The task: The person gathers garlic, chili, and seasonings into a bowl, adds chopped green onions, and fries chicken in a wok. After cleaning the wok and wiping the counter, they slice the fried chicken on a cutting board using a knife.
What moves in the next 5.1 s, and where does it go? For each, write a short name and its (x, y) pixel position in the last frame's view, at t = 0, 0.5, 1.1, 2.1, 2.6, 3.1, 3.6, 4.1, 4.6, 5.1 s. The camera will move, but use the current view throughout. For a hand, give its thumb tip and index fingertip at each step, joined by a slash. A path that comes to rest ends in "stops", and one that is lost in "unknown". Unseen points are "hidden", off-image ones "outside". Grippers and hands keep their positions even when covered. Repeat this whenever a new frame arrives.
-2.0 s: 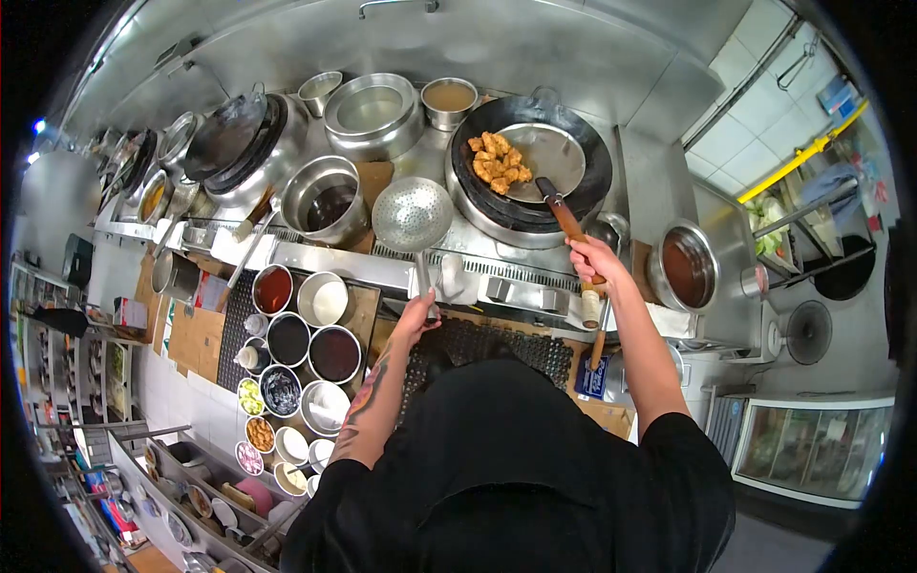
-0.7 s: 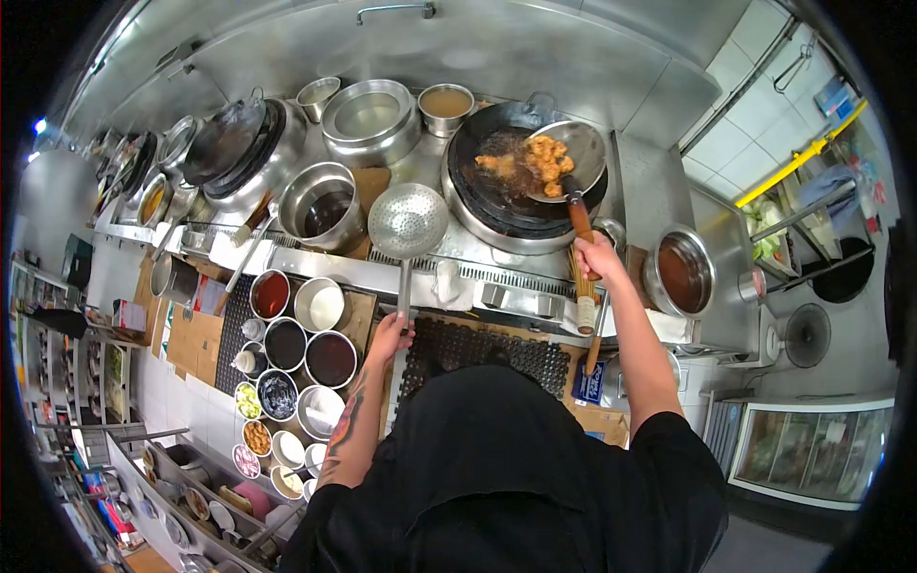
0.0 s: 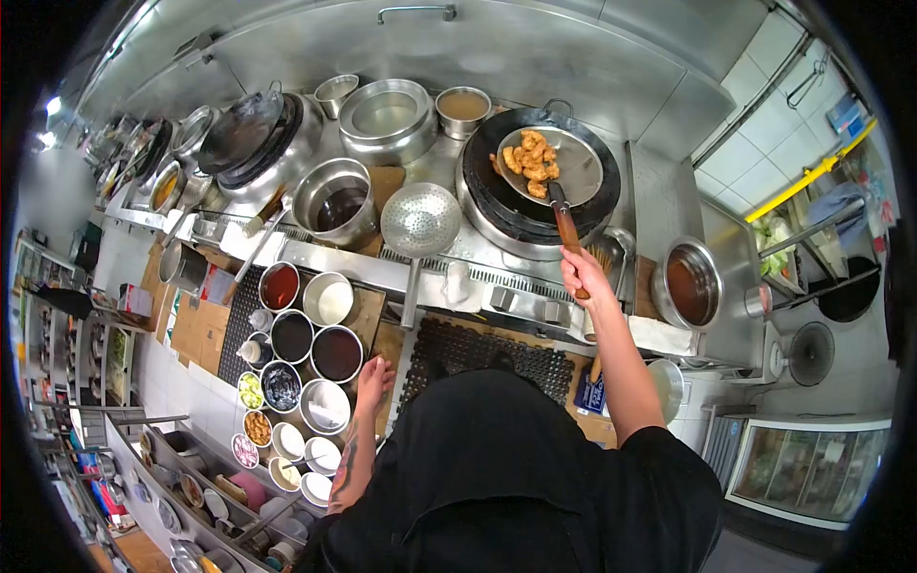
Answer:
mesh strainer with wooden handle: (552, 170) (598, 165) (560, 180) (423, 158) (334, 193) (325, 196) stops
white cloth: (457, 282) (457, 282) (457, 282) (457, 282) (457, 282) (457, 282) (457, 282) (457, 282) (476, 278) (513, 234)
long steel ladle: (619, 258) (619, 258) (619, 258) (619, 258) (619, 258) (619, 258) (619, 258) (619, 258) (619, 258) (633, 270)
fried chicken pieces: (532, 162) (583, 156) (539, 175) (410, 150) (329, 185) stops
left hand: (380, 355)/(383, 353) (386, 350)/(389, 350) (385, 358)/(388, 357) (385, 376)/(389, 375) (383, 387)/(389, 383) (398, 332)/(394, 326) (402, 299)/(410, 302) (459, 281)/(444, 275) (481, 281)/(469, 257) (494, 218)/(518, 221)
right hand: (566, 242)/(571, 255) (597, 236)/(601, 241) (580, 250)/(583, 254) (448, 260)/(454, 267) (338, 285)/(342, 293) (554, 341)/(547, 340) (566, 364)/(563, 364) (611, 347)/(610, 345) (605, 364)/(606, 361) (603, 361)/(604, 361)

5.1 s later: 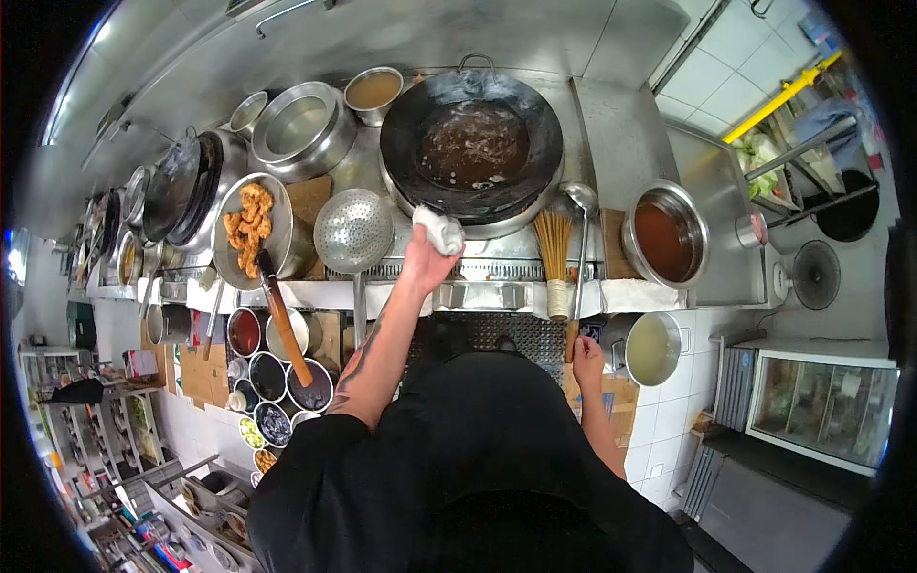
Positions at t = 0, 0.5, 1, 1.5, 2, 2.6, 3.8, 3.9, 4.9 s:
black wok: (471, 139) (473, 137) (472, 144) (438, 155) (353, 171) (310, 185) (289, 176) (284, 174) (288, 151)
white cloth: (440, 231) (465, 213) (463, 228) (442, 251) (357, 282) (305, 302) (266, 298) (253, 302) (287, 284)
long steel ladle: (582, 251) (582, 248) (594, 241) (598, 193) (514, 158) (457, 132) (416, 96) (403, 83) (408, 58)
left hand: (416, 218)/(445, 213) (472, 196)/(475, 201) (467, 213)/(470, 215) (441, 231)/(448, 232) (354, 254)/(366, 255) (301, 273)/(313, 270) (259, 268)/(277, 267) (249, 268)/(267, 267) (279, 246)/(299, 250)
right hand: (579, 336)/(580, 335) (566, 337)/(577, 332) (577, 334)/(579, 337) (617, 321)/(620, 318) (582, 299)/(588, 279) (535, 300)/(548, 259) (502, 293)/(519, 235) (494, 286)/(507, 221) (529, 237)/(536, 182)

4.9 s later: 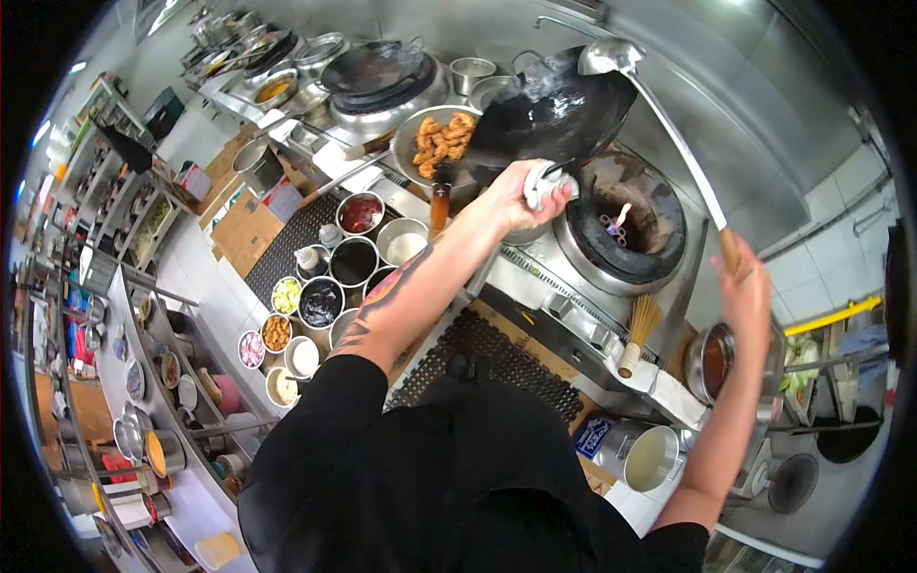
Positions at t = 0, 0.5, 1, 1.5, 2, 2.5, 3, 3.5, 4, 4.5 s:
black wok: (552, 117) (629, 198) (632, 206) stops
white cloth: (546, 185) (609, 249) (609, 250) (539, 290) (506, 277) (514, 291) (538, 330) (512, 334) (496, 325) (587, 267)
long steel ladle: (673, 133) (745, 341) (735, 355) (584, 131) (517, 101) (645, 133) (688, 240) (689, 257) (672, 328) (669, 313)
left hand: (549, 161)/(566, 175) (617, 235)/(622, 242) (616, 237)/(619, 249) (545, 277)/(541, 278) (514, 266)/(512, 263) (520, 279)/(517, 275) (545, 319)/(542, 316) (519, 323)/(518, 317) (502, 313)/(498, 308) (577, 244)/(595, 256)
right hand: (715, 258)/(728, 235) (671, 412)/(671, 411) (656, 433)/(658, 428) (583, 195)/(586, 189) (535, 117)/(535, 122) (685, 174)/(669, 174) (703, 254)/(705, 262) (646, 320)/(669, 303) (623, 387)/(644, 375) (626, 347)/(647, 342)

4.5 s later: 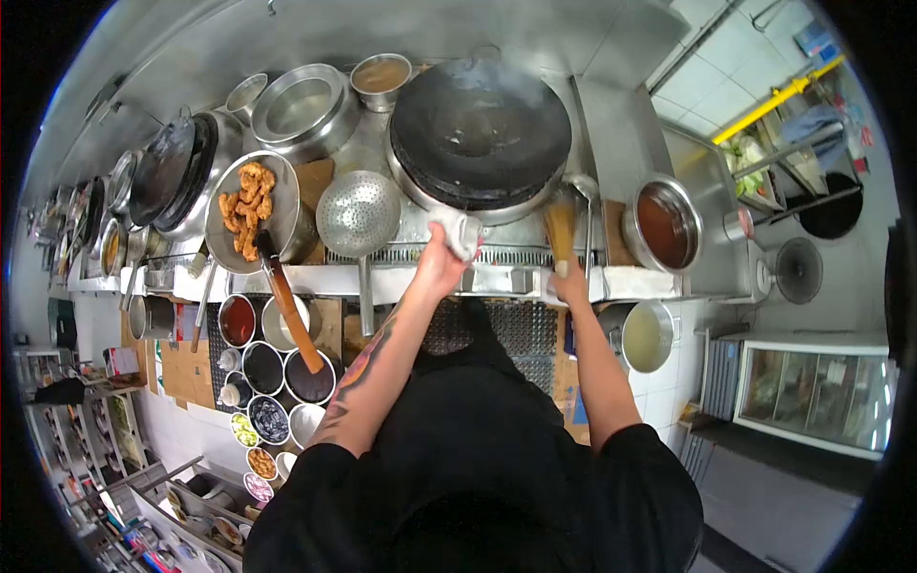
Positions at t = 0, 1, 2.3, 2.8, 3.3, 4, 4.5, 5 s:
white cloth: (458, 233) (473, 198) (463, 200) (467, 205) (465, 200) (464, 201) (459, 196) (434, 202)
bamboo wok brush: (560, 236) (456, 145) (450, 103) (449, 127) (495, 124) (452, 131) (448, 135) (530, 188)
left hand: (432, 218)/(460, 214) (477, 184)/(490, 189) (476, 190)/(485, 196) (478, 196)/(487, 199) (476, 192)/(484, 198) (476, 191)/(484, 199) (471, 187)/(477, 194) (449, 195)/(454, 204)
right hand: (556, 269)/(574, 249) (503, 163)/(493, 140) (484, 136)/(480, 119) (491, 150)/(477, 131) (518, 140)/(507, 125) (493, 156)/(479, 132) (487, 157)/(475, 134) (561, 227)/(561, 195)

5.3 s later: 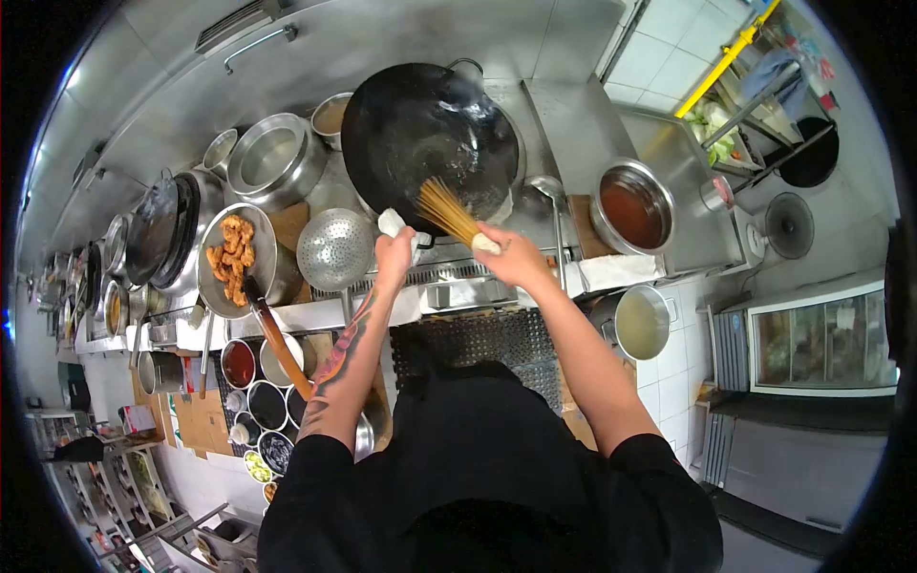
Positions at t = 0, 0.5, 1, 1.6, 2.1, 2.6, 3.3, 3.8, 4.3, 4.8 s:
black wok: (431, 149) (474, 134) (516, 157) (426, 146) stops
white cloth: (397, 231) (426, 225) (443, 244) (409, 231) (421, 219) (423, 220) (427, 219) (399, 237) (400, 285) (404, 298)
bamboo wok brush: (456, 216) (463, 220) (481, 252) (427, 193) (454, 184) (422, 133) (443, 98) (552, 95) (517, 244) (521, 247)
left hand: (409, 225)/(412, 237) (444, 233)/(431, 239) (441, 251)/(427, 229) (416, 226)/(420, 241) (423, 202)/(433, 211) (425, 201)/(440, 215) (427, 201)/(445, 216) (400, 225)/(408, 242) (409, 292)/(390, 291) (365, 388)/(366, 376)
right hand: (480, 252)/(482, 224) (482, 254)/(483, 221) (475, 266)/(483, 235) (459, 219)/(448, 189) (492, 150)/(484, 133) (457, 141)/(458, 129) (472, 121)/(475, 102) (545, 142)/(566, 126) (522, 282)/(536, 258) (485, 304)/(486, 283)

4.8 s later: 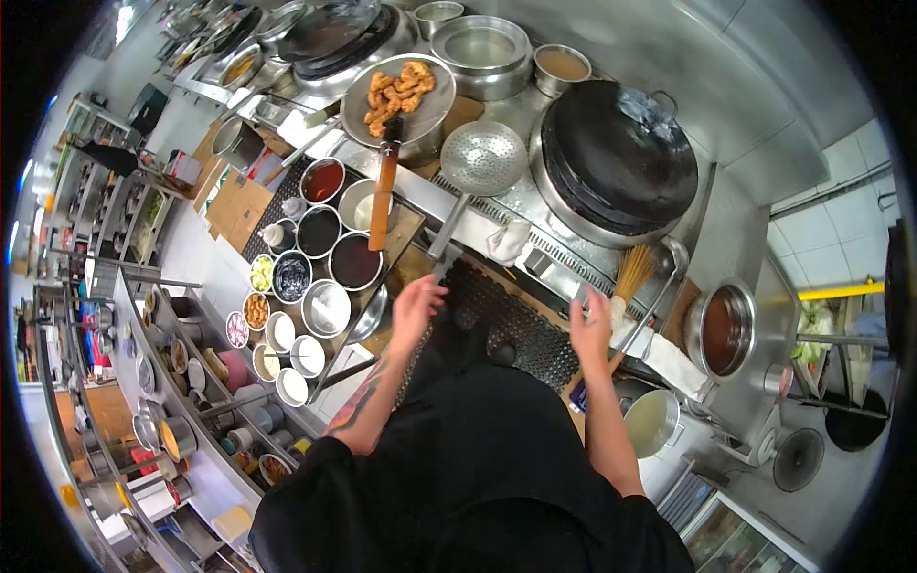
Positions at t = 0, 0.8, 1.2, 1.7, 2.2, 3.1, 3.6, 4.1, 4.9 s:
mesh strainer with wooden handle: (397, 109) (395, 107) (395, 102) (396, 103) (339, 113) (124, 421) (123, 425) (118, 416) (353, 124)
fried chicken pieces: (397, 96) (387, 98) (388, 97) (385, 106) (319, 130) (125, 408) (147, 424) stops
left hand: (428, 282)/(434, 274) (324, 336)/(336, 332) (330, 343)/(345, 339) (387, 443)/(395, 444) (407, 483)/(415, 489) (452, 524)/(461, 522) (433, 524)/(442, 517) (407, 535)/(415, 530) (371, 489)/(379, 487)
right hand: (576, 299)/(589, 284) (394, 193)/(394, 204) (404, 186)/(404, 197) (410, 184)/(413, 193) (369, 209)/(375, 217) (159, 425)/(161, 423) (163, 417)/(163, 412) (161, 427)/(163, 423) (367, 190)/(374, 195)

